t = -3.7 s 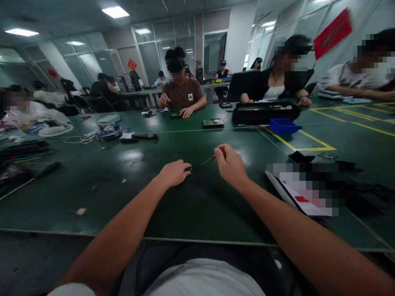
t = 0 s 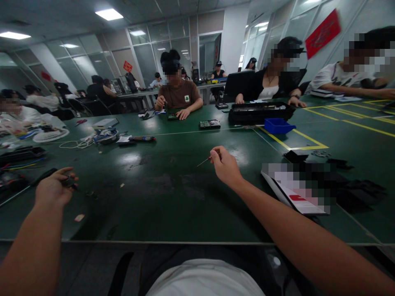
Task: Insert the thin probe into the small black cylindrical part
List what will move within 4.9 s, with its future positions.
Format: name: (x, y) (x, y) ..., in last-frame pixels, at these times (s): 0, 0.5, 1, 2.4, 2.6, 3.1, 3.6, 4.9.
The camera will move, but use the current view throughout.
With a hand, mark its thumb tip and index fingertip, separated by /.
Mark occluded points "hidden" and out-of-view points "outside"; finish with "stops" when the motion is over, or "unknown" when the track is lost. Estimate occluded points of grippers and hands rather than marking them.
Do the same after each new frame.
small black cylindrical part: (69, 182) (77, 178) (85, 175) (191, 166) (189, 165) (189, 166) (190, 165) (216, 184)
thin metal probe with red handle: (208, 160) (208, 160) (207, 161) (209, 158) (208, 157) (207, 158) (207, 158) (216, 150)
left hand: (71, 177)/(71, 171) (79, 176)/(76, 171) (86, 175)/(86, 168) (195, 171)/(197, 160) (195, 170)/(195, 159) (194, 170)/(196, 160) (195, 169)/(196, 160) (220, 189)/(219, 181)
right hand: (212, 151)/(210, 155) (211, 151)/(210, 155) (210, 152)/(209, 156) (213, 149)/(211, 153) (212, 150)/(210, 153) (209, 153)/(209, 158) (214, 151)/(212, 152) (222, 145)/(221, 146)

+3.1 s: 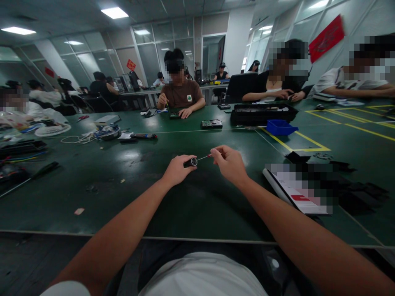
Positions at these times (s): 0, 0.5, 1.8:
small black cylindrical part: (191, 163) (191, 162) (217, 182)
thin metal probe with red handle: (209, 155) (210, 155) (218, 147)
left hand: (196, 167)/(197, 157) (197, 167)/(198, 157) (222, 187)/(220, 179)
right hand: (212, 149)/(211, 155) (216, 148)/(214, 149) (225, 142)/(223, 143)

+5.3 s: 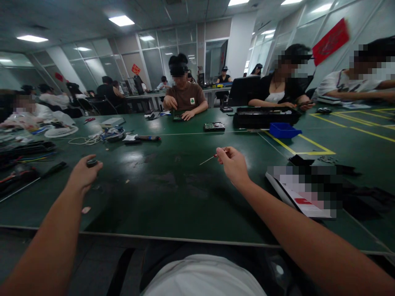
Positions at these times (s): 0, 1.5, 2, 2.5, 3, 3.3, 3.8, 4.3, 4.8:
small black cylindrical part: (92, 163) (191, 166) stops
left hand: (109, 162)/(105, 156) (195, 171)/(197, 161) stops
right hand: (217, 148)/(217, 154) (210, 154)/(215, 162) (214, 153)/(209, 156) (213, 154)/(213, 154) (220, 148)/(218, 153) (217, 149)/(216, 153) (215, 150)/(214, 156) (215, 152)/(211, 159) (215, 154)/(213, 153)

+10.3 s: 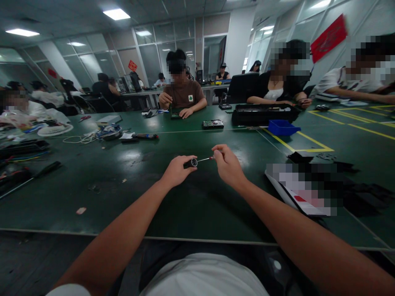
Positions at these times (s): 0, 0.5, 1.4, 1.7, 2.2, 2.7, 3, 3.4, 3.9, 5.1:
right hand: (216, 151)/(212, 152) (214, 150)/(214, 151) (217, 146)/(214, 151) (211, 148)/(216, 162) (214, 150)/(208, 154) (214, 151)/(212, 151) (220, 148)/(218, 154) (216, 147)/(214, 152) (212, 149)/(212, 155) (216, 147)/(214, 152)

